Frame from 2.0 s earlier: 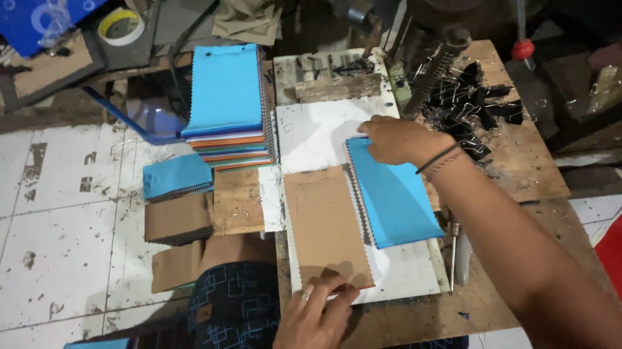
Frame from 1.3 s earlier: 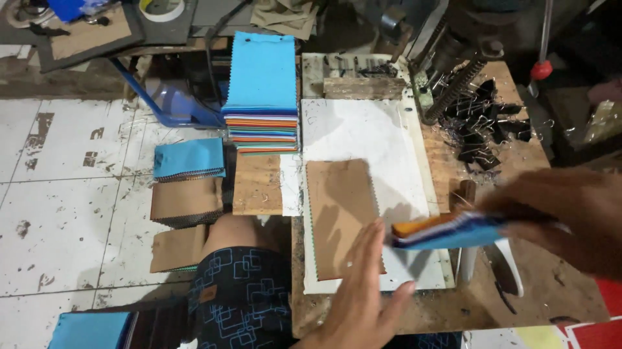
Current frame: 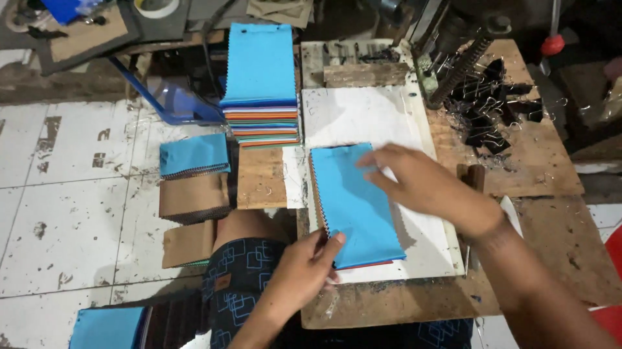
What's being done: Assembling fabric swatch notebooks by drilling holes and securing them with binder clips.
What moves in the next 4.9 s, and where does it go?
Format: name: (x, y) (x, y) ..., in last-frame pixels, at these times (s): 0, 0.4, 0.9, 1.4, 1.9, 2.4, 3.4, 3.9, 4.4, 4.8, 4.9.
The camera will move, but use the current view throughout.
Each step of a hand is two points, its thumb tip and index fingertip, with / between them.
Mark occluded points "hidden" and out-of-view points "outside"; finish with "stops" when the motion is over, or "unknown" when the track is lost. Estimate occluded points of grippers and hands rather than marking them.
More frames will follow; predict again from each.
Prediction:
left hand: (344, 238)/(345, 241) (342, 239)/(326, 239) (333, 235)/(321, 258) (330, 240)/(325, 255) (328, 258)/(318, 237) (328, 280)/(327, 252) (326, 275)/(328, 272) (327, 266)/(325, 268) (333, 267)/(327, 261) (328, 261)/(326, 260) (328, 261)/(326, 258)
right hand: (366, 178)/(357, 168) (390, 230)/(392, 213) (383, 234)/(388, 211) (386, 237)/(393, 217) (393, 248)/(393, 236) (407, 275)/(394, 240) (384, 269)/(373, 253) (374, 266)/(372, 252) stops

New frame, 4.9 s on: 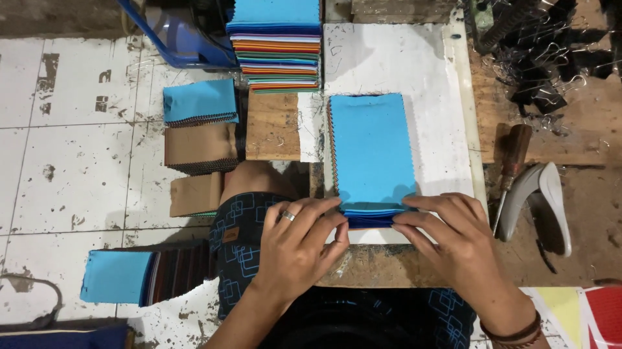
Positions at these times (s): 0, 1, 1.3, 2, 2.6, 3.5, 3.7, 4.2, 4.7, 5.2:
left hand: (345, 220)/(343, 217) (353, 222)/(349, 214) (349, 218)/(348, 208) (350, 232)/(349, 224) (346, 223)/(344, 223) (338, 226)/(351, 231) (346, 233)/(353, 222) (355, 226)/(352, 222) (355, 227)/(353, 220) (359, 227)/(359, 208)
right hand: (398, 230)/(398, 214) (446, 231)/(428, 228) (436, 229)/(438, 216) (421, 228)/(420, 213) (423, 224)/(422, 214) (422, 233)/(420, 221) (420, 230)/(419, 213) (421, 227)/(422, 216) stops

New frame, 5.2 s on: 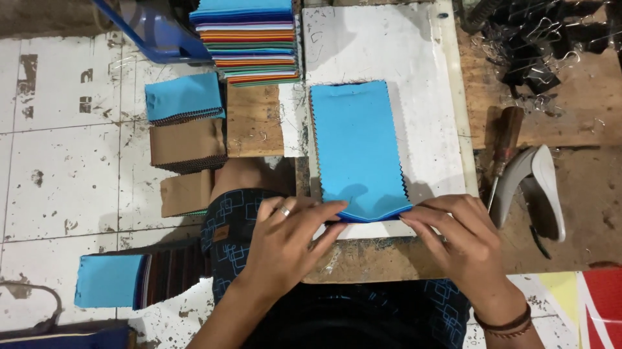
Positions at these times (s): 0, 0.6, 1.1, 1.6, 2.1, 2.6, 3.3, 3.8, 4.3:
left hand: (344, 223)/(342, 204) (331, 229)/(330, 223) (331, 228)/(333, 210) (320, 234)/(316, 225) (329, 223)/(327, 217) (325, 228)/(327, 224) (333, 236)/(337, 216) (338, 229)/(329, 197) (344, 117)/(304, 96)
right hand: (405, 221)/(406, 212) (409, 227)/(412, 216) (389, 234)/(397, 205) (375, 223)/(370, 202) (375, 217)/(368, 202) (377, 213)/(371, 200) (398, 231)/(381, 209) (402, 230)/(393, 205) (448, 86)/(407, 78)

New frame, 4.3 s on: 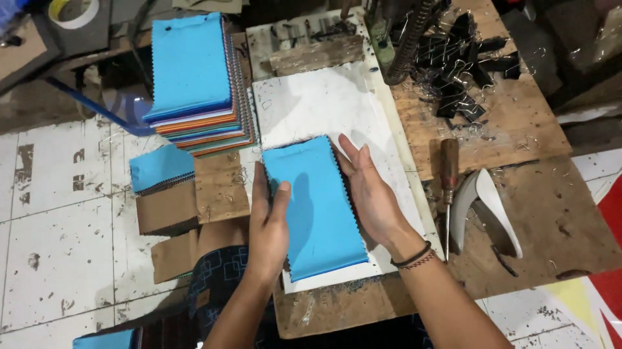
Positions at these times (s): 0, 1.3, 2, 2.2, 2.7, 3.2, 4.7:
left hand: (285, 182)/(254, 164) (261, 263)/(267, 212) (306, 296)/(303, 284) (307, 292)/(303, 279) (302, 285)/(304, 280) (304, 284)/(300, 277) (305, 276)/(298, 262)
right hand: (365, 145)/(341, 135) (381, 204)/(367, 173) (331, 282)/(321, 260) (328, 279)/(320, 261) (330, 275)/(322, 258) (330, 269)/(321, 253) (327, 283)/(315, 252)

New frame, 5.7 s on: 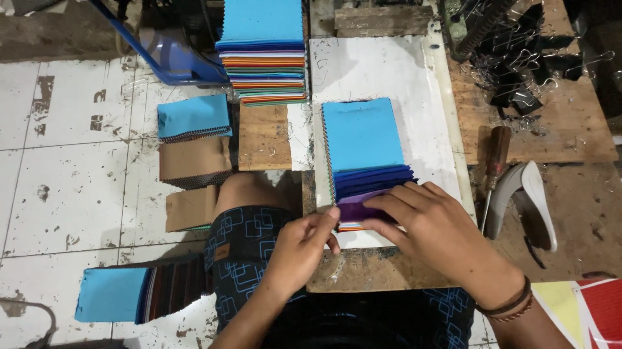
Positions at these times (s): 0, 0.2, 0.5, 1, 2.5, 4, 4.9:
left hand: (335, 211)/(342, 245) (346, 216)/(344, 237) (345, 214)/(347, 230) (326, 226)/(343, 233) (318, 218)/(331, 231) (344, 212)/(352, 235) (353, 231)/(350, 225)
right hand: (364, 231)/(366, 203) (372, 204)/(373, 177) (372, 209)/(361, 168) (371, 228)/(367, 203) (360, 230)/(365, 212) (375, 234)/(376, 207) (522, 138)/(515, 141)

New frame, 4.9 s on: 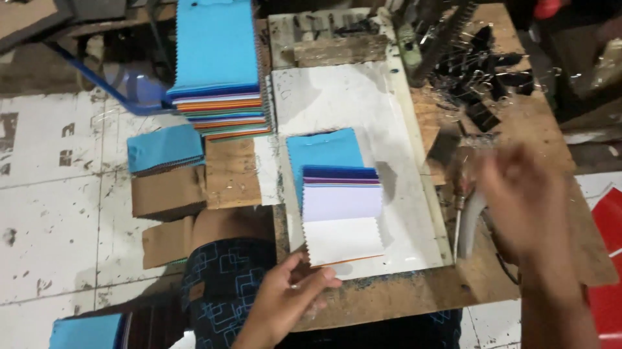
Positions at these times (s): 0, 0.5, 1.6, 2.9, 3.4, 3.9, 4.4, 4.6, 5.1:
black binder clip: hidden (341, 297) (323, 284) (331, 279) (346, 271) (343, 258) (336, 280) stops
left hand: (329, 270)/(328, 258) (338, 297)/(305, 252) (323, 253)/(312, 277) (323, 251)/(311, 279) (324, 257)/(313, 283) (323, 259)/(319, 277) (332, 229)/(294, 176) (319, 229)/(298, 188) (309, 252)/(305, 216)
right hand: (485, 165)/(479, 167) (361, 294)/(367, 284) (338, 298)/(335, 318) (344, 287)/(338, 316) (356, 284)/(345, 313) (351, 268)/(339, 292) (398, 226)/(404, 199) (382, 215)/(387, 178) (388, 227)/(380, 204)

